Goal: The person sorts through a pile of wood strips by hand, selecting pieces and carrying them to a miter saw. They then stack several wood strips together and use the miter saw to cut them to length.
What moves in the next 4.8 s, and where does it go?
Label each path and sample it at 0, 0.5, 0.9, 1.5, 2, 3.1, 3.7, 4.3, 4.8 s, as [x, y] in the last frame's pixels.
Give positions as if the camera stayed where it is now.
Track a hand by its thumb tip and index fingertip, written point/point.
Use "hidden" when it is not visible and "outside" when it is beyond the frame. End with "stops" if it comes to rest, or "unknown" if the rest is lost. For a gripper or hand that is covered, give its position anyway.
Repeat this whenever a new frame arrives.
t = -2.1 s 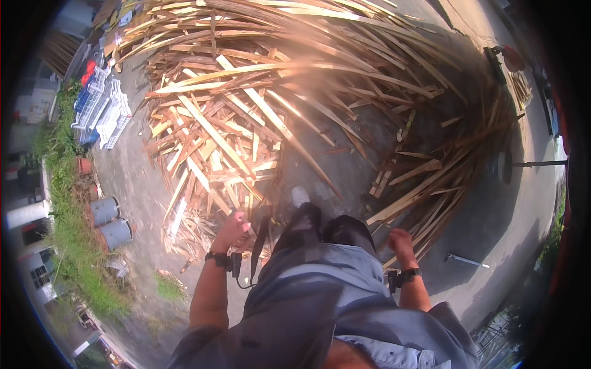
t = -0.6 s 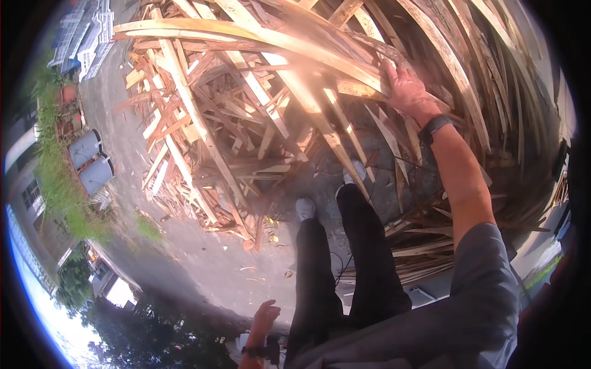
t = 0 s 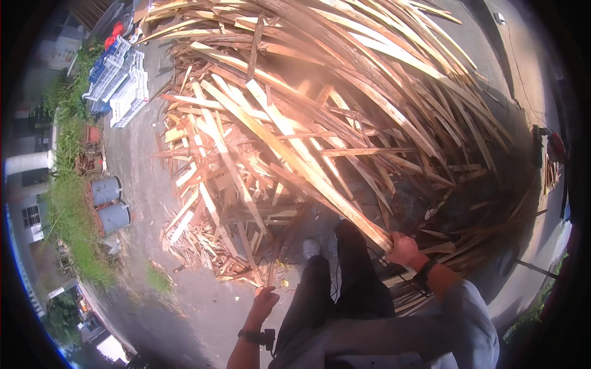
long pale wood strip: [295, 161] [397, 254] [477, 308] hidden hidden hidden hidden hidden hidden
short broad wood piece: hidden hidden hidden [360, 154] [360, 154] [354, 173] [352, 320] outside outside
long reddish-brown wood strip: hidden hidden hidden hidden hidden [289, 119] [320, 187] [326, 230] [343, 235]
left hand: [276, 296]/[272, 288] [253, 259]/[250, 246] [261, 256]/[262, 240] [248, 271]/[246, 263] [250, 309]/[245, 299] [291, 290]/[287, 283] [308, 232]/[310, 226] [341, 271]/[341, 269] [371, 300]/[371, 295]
right hand: [385, 254]/[389, 235] [379, 341]/[392, 329] [365, 342]/[378, 340] [482, 325]/[489, 331] [376, 239]/[383, 231] [360, 182]/[363, 178] [365, 321]/[368, 305] outside/[363, 367] outside

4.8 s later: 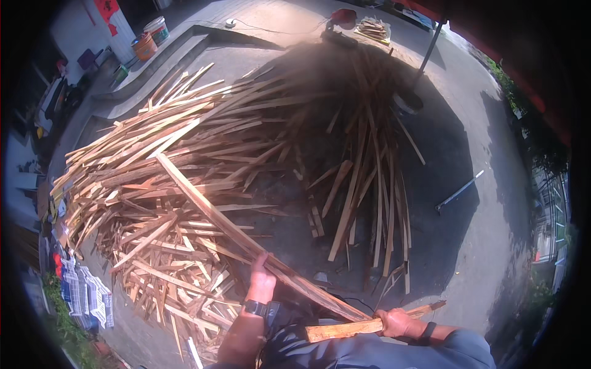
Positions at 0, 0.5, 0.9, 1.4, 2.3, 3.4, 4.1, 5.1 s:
short broad wood piece: [369, 326] [417, 278] [442, 185] [394, 268] hidden hidden hidden hidden
long reddish-brown wood strip: [251, 247] [350, 122] hidden hidden hidden hidden hidden hidden
tapered wood strip with bark: [202, 233] [202, 233] [202, 233] [202, 233] [202, 233] [202, 233] [270, 278] [297, 288]
left hand: [266, 251]/[266, 250] [379, 149]/[372, 140] [304, 228]/[296, 221] [258, 343]/[258, 342] [271, 364]/[268, 360] outside/[232, 367] outside/[236, 367] [218, 356]/[218, 351]
right hand: [375, 331]/[376, 317] [400, 283]/[407, 270] [429, 199]/[434, 190] [398, 287]/[399, 276] [397, 288]/[396, 287] [349, 286]/[353, 276] [333, 321]/[339, 314] [346, 321]/[353, 315]

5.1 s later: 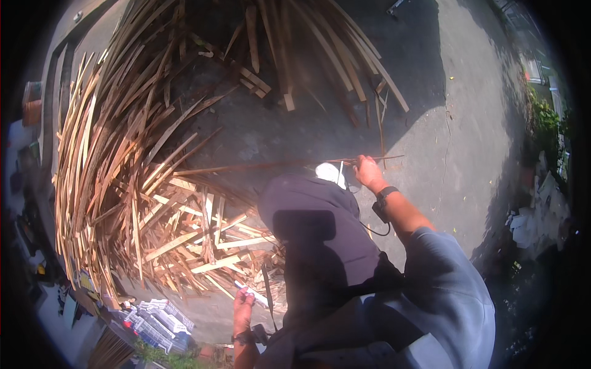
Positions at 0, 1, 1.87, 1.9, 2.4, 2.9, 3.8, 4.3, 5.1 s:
tapered wood strip with bark: [282, 164] [263, 166] [271, 162] [274, 163] [324, 191] [318, 32] hidden hidden hidden
left hand: [250, 294]/[248, 287] [285, 289]/[286, 286] [291, 294]/[292, 292] [290, 293]/[291, 291] [274, 276]/[273, 273] [240, 232]/[237, 227] [349, 115]/[341, 107] [405, 115]/[394, 108] [439, 60]/[429, 56]
right hand: [353, 170]/[356, 160] [326, 140]/[327, 138] [332, 156]/[331, 150] [333, 157]/[334, 153] [381, 210]/[385, 206] [424, 150]/[431, 136] [446, 219]/[445, 217] [467, 207]/[464, 205] [492, 149]/[491, 150]

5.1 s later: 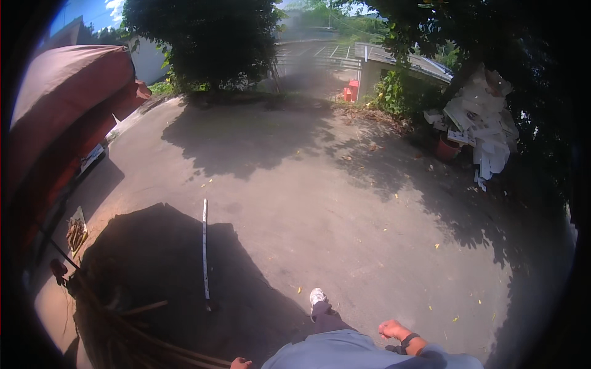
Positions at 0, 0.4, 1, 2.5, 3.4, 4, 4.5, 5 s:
left hand: [248, 356]/[244, 354] [250, 337]/[245, 335] [227, 292]/[225, 293] [206, 276]/[204, 279] [151, 266]/[153, 271] [134, 267]/[138, 273] [109, 275]/[112, 279] [104, 265]/[107, 271]
right hand: [377, 329]/[377, 330] [357, 266]/[356, 266] [329, 257]/[330, 259] [142, 146]/[137, 154] [115, 184]/[118, 189] [129, 201]/[131, 203] [102, 221]/[106, 224] [99, 217]/[100, 221]

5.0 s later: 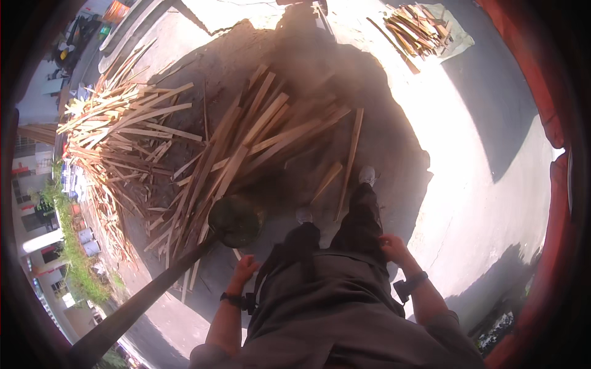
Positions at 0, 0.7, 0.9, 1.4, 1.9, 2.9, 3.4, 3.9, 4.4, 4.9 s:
left hand: [258, 263]/[253, 256] [327, 274]/[317, 272] [337, 275]/[328, 272] [337, 304]/[330, 301] [337, 295]/[332, 295] [333, 257]/[324, 258] [308, 234]/[299, 234] [323, 236]/[312, 238] [317, 229]/[307, 231] [304, 236]/[293, 235]
right hand: [381, 247]/[377, 237] [422, 186]/[416, 182] [420, 186]/[412, 180] [412, 206]/[410, 203] [413, 188]/[408, 183] [406, 131]/[402, 131] [403, 138]/[399, 135] [392, 127]/[388, 125] [395, 129]/[390, 127] [389, 127]/[385, 127]

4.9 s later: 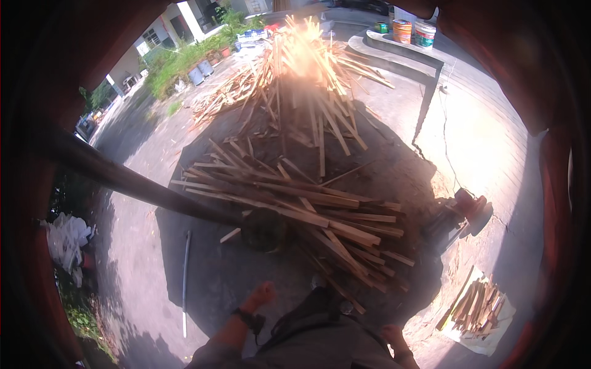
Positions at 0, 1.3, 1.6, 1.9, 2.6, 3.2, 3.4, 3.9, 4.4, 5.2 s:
left hand: [274, 293]/[272, 284] [159, 172]/[147, 163] [175, 185]/[173, 184] [211, 220]/[187, 204] [253, 291]/[247, 279] [266, 289]/[261, 278] [261, 292]/[256, 280] [267, 296]/[263, 285] [269, 299]/[264, 290] [265, 291]/[263, 281]
right hand: [380, 330]/[380, 328] [367, 330]/[365, 327] [369, 330]/[368, 325] [374, 332]/[372, 328] [379, 330]/[378, 327] [375, 334]/[374, 331] [373, 333]/[371, 329] [379, 332]/[377, 328] [382, 329]/[380, 325] [375, 331]/[373, 330]

